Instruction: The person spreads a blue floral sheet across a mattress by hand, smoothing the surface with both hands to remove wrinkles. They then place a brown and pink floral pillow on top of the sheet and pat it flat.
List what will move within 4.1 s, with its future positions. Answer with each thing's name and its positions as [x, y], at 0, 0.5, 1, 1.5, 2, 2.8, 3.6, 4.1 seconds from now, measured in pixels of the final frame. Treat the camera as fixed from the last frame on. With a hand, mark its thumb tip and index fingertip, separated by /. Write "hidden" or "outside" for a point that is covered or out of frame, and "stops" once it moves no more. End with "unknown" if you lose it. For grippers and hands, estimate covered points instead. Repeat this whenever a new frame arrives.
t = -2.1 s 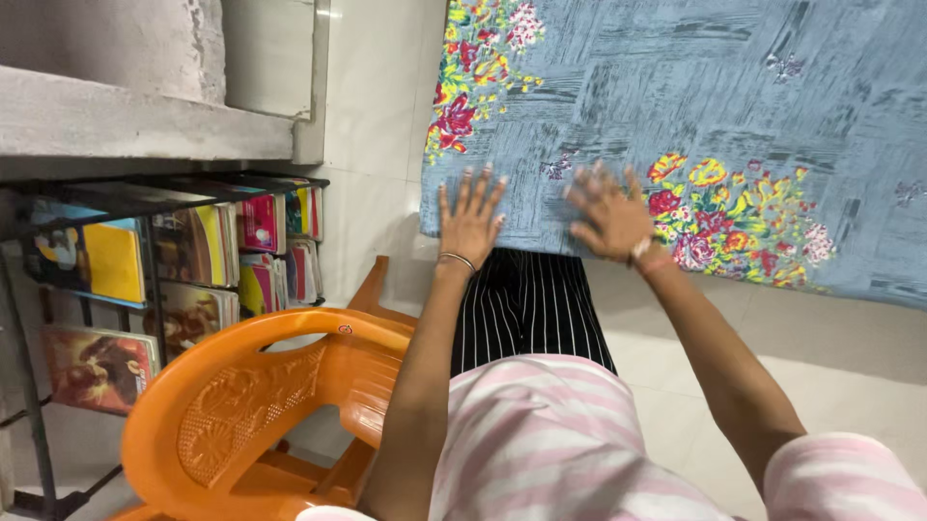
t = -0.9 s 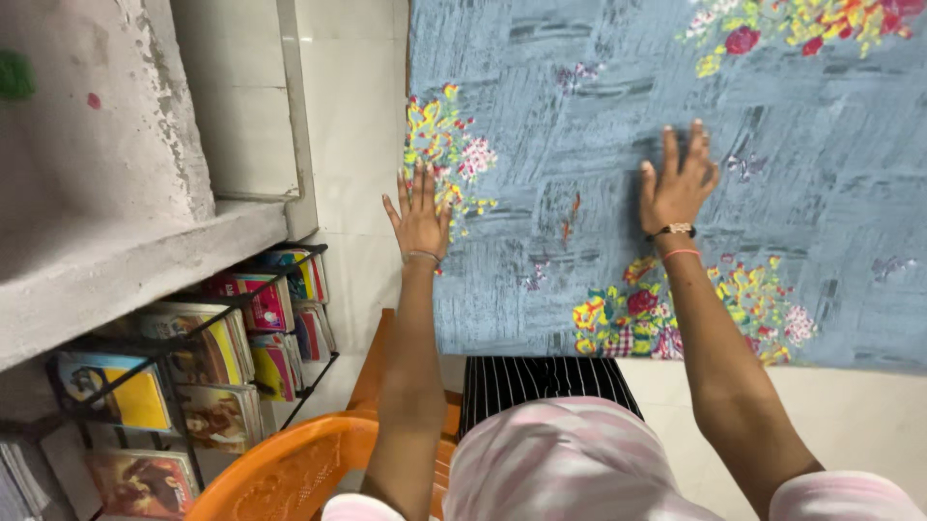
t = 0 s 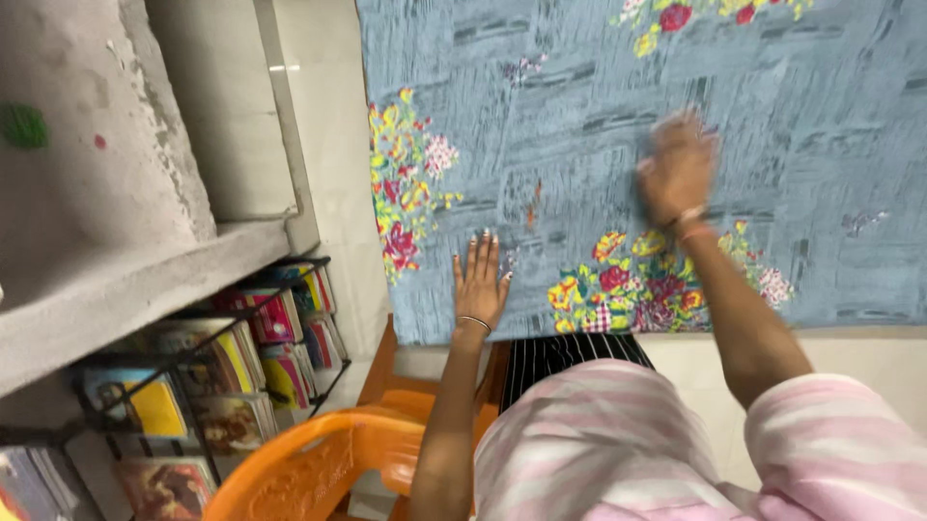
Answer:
left hand: [508, 276]/[492, 240] [539, 292]/[519, 260] [578, 303]/[555, 274] [778, 286]/[770, 249] [855, 280]/[850, 244] outside outside outside
right hand: [645, 165]/[656, 127] [588, 333]/[566, 311] [669, 342]/[656, 318] [878, 215]/[920, 180] [864, 232]/[861, 201] outside outside outside

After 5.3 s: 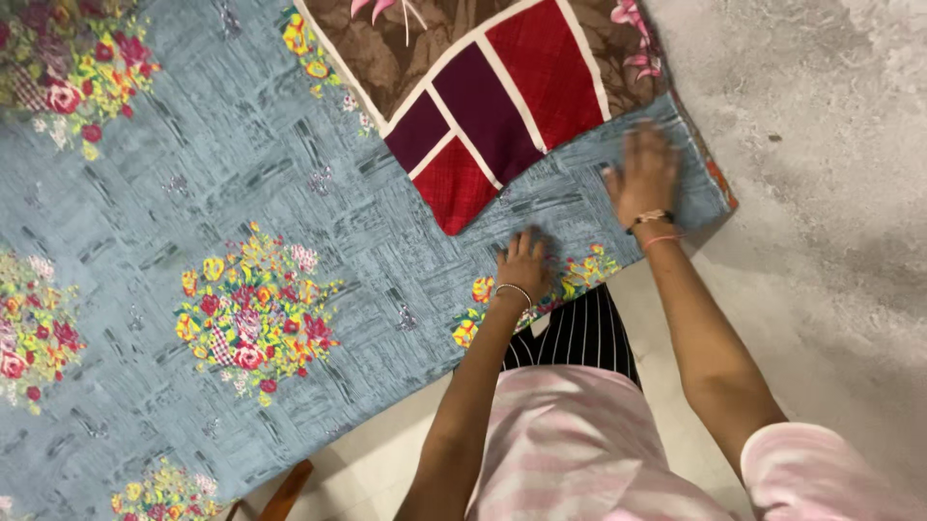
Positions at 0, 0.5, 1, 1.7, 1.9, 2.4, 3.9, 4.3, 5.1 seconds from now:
brown and red pillow with pink flower: [471, 72] [471, 72] outside outside outside outside stops
left hand: [547, 274]/[539, 239] [572, 226]/[550, 202] [487, 196]/[449, 212] [454, 135]/[420, 123] [515, 52]/[479, 20] outside outside outside outside
right hand: [607, 173]/[632, 134] [636, 148]/[655, 101] [678, 79]/[700, 64] [606, 3]/outside outside outside outside outside outside

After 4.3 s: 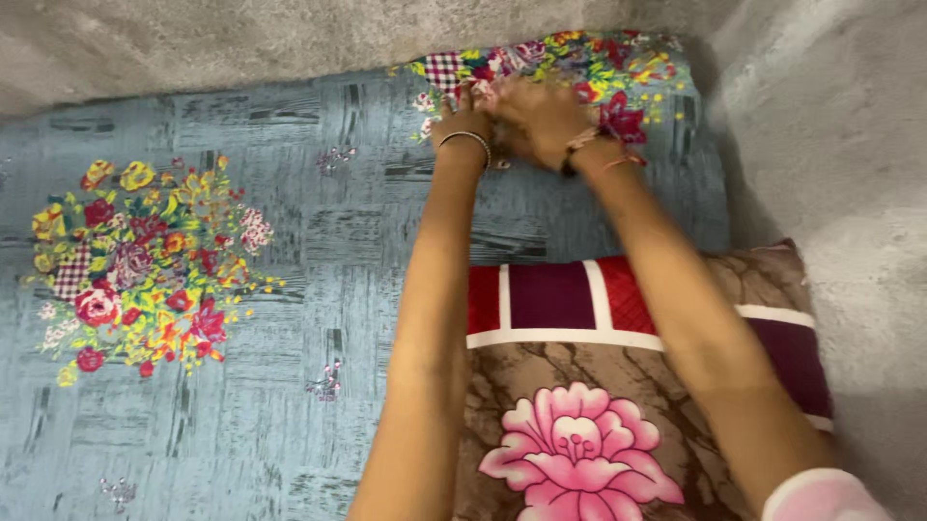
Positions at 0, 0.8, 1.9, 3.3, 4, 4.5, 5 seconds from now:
brown and red pillow with pink flower: [637, 427] [637, 427] [637, 427] [637, 427] outside outside outside
left hand: [498, 152]/[471, 84] [535, 252]/[517, 188] outside/[539, 460] outside outside outside outside
right hand: [520, 119]/[527, 91] [614, 195]/[631, 148] [590, 488]/[582, 445] outside outside outside outside

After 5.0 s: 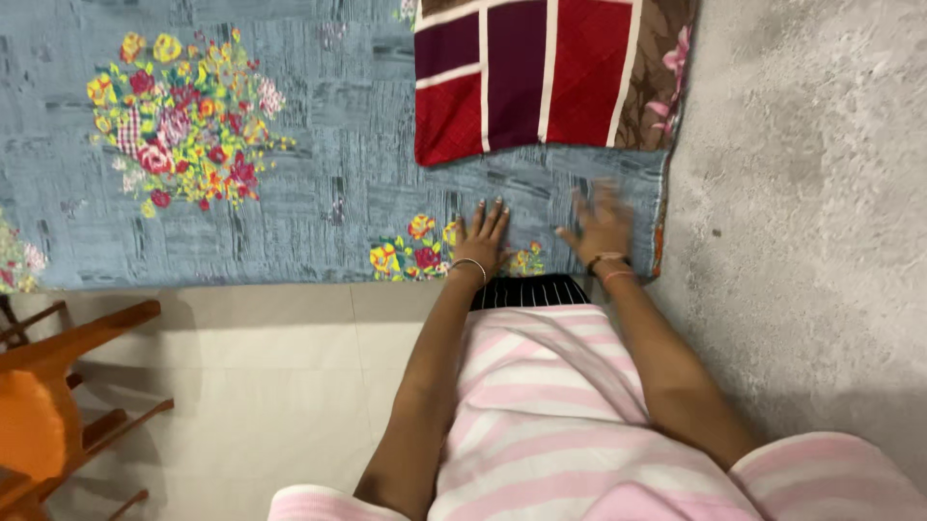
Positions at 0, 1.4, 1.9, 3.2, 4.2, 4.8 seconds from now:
left hand: [512, 254]/[506, 208] [365, 301]/[352, 271] [320, 279]/[316, 247] [304, 25]/outside outside outside
right hand: [560, 231]/[578, 191] [494, 272]/[500, 246] [369, 288]/[360, 259] [318, 121]/[313, 96] outside outside

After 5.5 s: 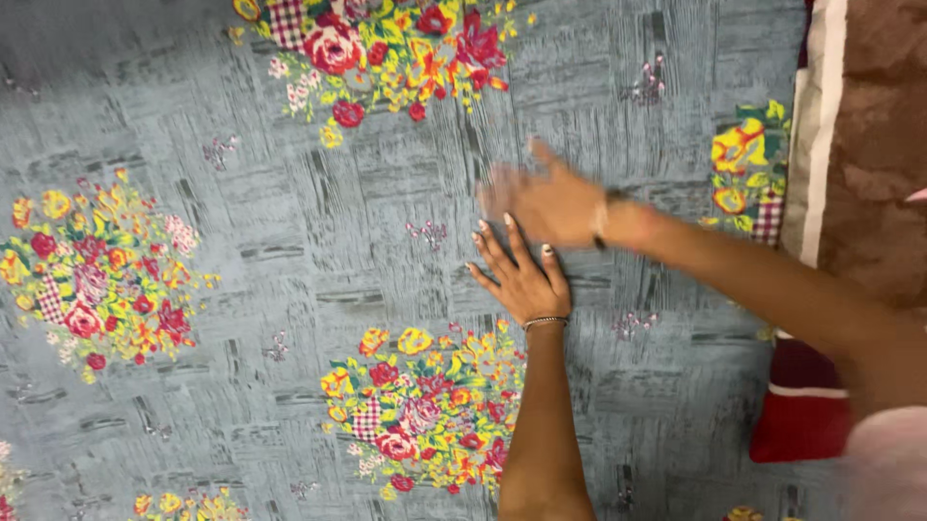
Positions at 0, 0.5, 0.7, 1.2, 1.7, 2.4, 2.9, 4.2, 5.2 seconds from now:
left hand: [547, 244]/[505, 217] [560, 246]/[516, 215] [566, 245]/[528, 214] [695, 332]/[687, 292] [704, 393]/[691, 352] [599, 473]/[582, 442] [457, 512]/[427, 497] [364, 486]/[327, 480] [364, 323]/[351, 289]
right hand: [523, 234]/[485, 198] [583, 310]/[568, 277] [701, 303]/[721, 260] [721, 309]/[748, 264] [720, 312]/[746, 268] [615, 462]/[609, 422] [622, 514]/[634, 482] [467, 489]/[468, 444] [426, 368]/[415, 341]

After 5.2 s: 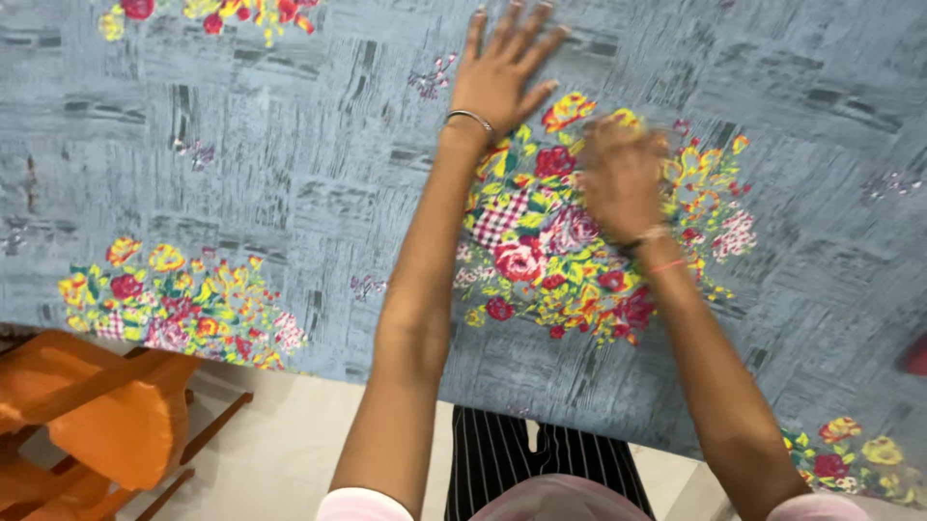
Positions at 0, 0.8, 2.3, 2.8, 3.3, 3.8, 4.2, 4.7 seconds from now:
left hand: [550, 86]/[559, 29] outside outside outside outside [439, 64]/[436, 3] [430, 165]/[433, 215] [432, 211]/[437, 231]
right hand: [587, 177]/[592, 136] outside unknown

